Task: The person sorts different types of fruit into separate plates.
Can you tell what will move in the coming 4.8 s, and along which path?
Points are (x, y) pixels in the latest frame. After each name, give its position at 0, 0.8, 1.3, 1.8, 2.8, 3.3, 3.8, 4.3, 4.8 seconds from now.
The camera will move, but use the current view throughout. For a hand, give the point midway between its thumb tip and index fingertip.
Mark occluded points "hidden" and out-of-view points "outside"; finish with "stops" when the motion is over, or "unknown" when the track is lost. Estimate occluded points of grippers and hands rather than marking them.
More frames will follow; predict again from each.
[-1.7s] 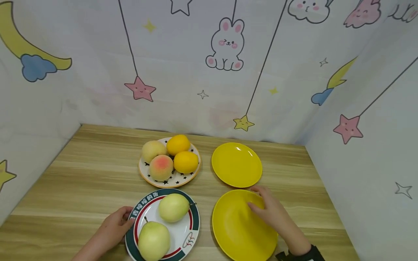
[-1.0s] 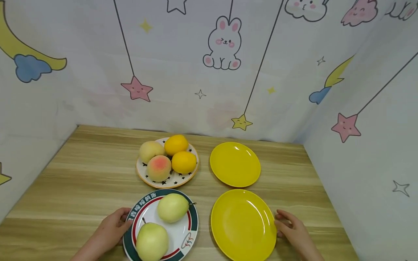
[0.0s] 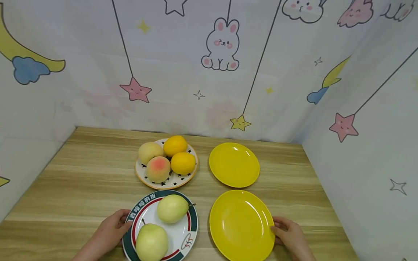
left hand: (131, 215) (131, 215) (131, 209) (138, 182) (166, 165) stops

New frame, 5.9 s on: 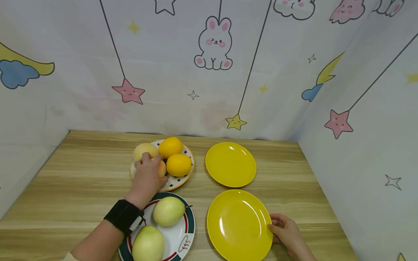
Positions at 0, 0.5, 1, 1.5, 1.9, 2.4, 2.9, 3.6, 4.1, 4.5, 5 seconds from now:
peach with red blush: (155, 170) (156, 170) (156, 170) (156, 171) (157, 171) (158, 170) (159, 167) (173, 166) (195, 170) (209, 174) (237, 199)
left hand: (163, 167) (162, 167) (162, 169) (162, 170) (162, 171) (163, 170) (165, 167) (178, 166) (199, 170) (215, 176) (241, 202)

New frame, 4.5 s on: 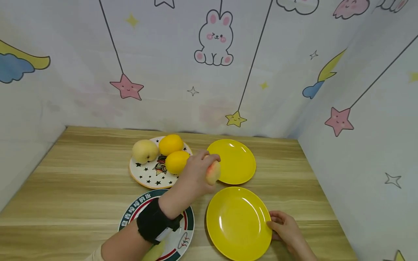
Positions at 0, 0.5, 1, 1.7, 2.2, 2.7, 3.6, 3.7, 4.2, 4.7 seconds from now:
peach with red blush: (209, 172) (237, 197) (251, 221) (250, 229) (246, 233) (244, 233) (243, 233) stops
left hand: (215, 174) (241, 200) (255, 228) (253, 237) (249, 239) (251, 237) (249, 241) (249, 241) (251, 240) (252, 239)

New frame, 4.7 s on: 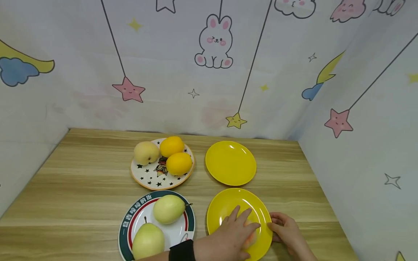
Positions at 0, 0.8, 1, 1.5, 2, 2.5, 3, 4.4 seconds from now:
left hand: (252, 239) (252, 231) (249, 225) (229, 200) (207, 182) (185, 168) (171, 157) (154, 149)

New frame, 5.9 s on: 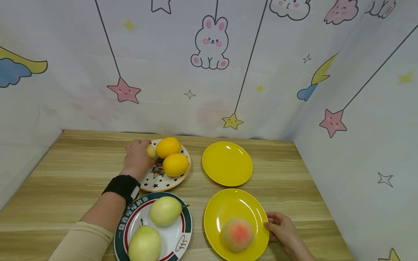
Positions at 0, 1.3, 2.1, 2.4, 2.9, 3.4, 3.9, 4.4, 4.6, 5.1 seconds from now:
pale yellow peach: (145, 152) (145, 152) (142, 148) (149, 145) (170, 143) (194, 155) (214, 167) (225, 175) (227, 178) (235, 186)
left hand: (150, 151) (151, 151) (149, 148) (156, 144) (176, 143) (200, 154) (219, 168) (230, 177) (233, 179) (239, 187)

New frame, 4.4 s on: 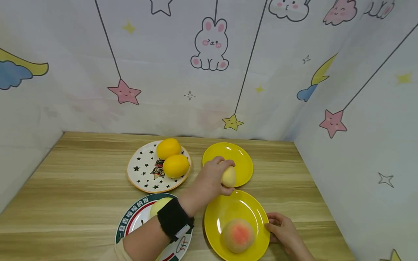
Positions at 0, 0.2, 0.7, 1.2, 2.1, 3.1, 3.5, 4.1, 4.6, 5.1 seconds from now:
pale yellow peach: (225, 176) (227, 179) (235, 187) (240, 195) (239, 201) (239, 204) stops
left hand: (231, 177) (233, 180) (239, 188) (244, 196) (243, 201) (246, 205) (247, 205) (246, 201) (247, 199) (238, 178)

